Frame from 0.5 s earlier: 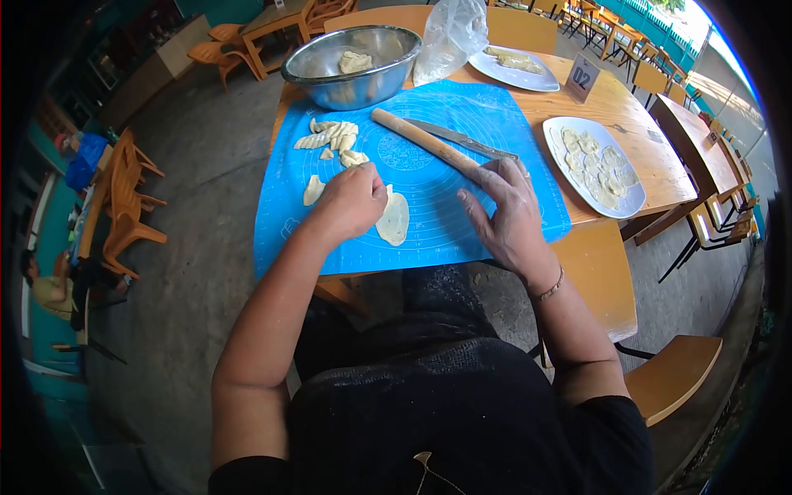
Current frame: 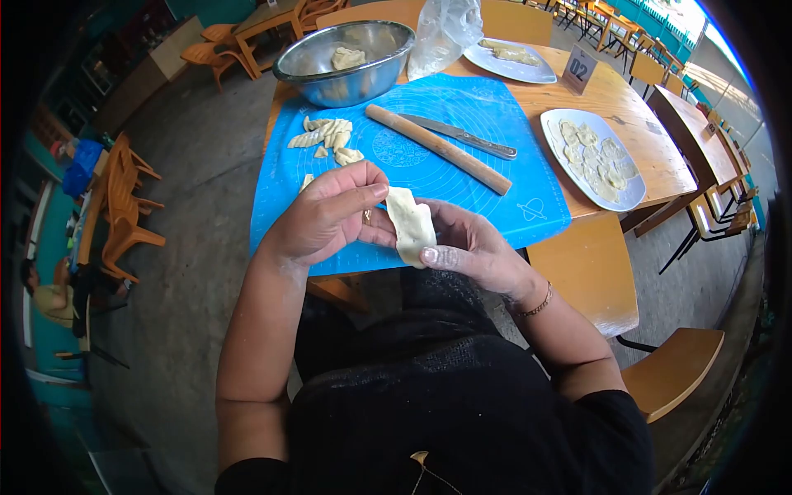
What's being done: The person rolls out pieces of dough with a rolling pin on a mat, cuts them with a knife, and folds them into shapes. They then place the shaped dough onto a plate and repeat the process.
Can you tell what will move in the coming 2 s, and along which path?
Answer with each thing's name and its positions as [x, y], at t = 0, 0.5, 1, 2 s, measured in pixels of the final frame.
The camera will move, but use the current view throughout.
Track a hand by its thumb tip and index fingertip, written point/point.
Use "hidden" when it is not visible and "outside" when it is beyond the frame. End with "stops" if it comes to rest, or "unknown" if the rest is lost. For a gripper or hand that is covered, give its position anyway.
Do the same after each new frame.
flat rolled dough wrapper: [412, 228] [451, 246] [540, 208] [613, 161]
left hand: [381, 182]/[391, 191] [430, 209]/[433, 197] [456, 209]/[447, 191] [398, 179]/[397, 171]
right hand: [419, 244]/[406, 210] [476, 241]/[469, 246] [559, 179]/[546, 183] [616, 161]/[606, 150]

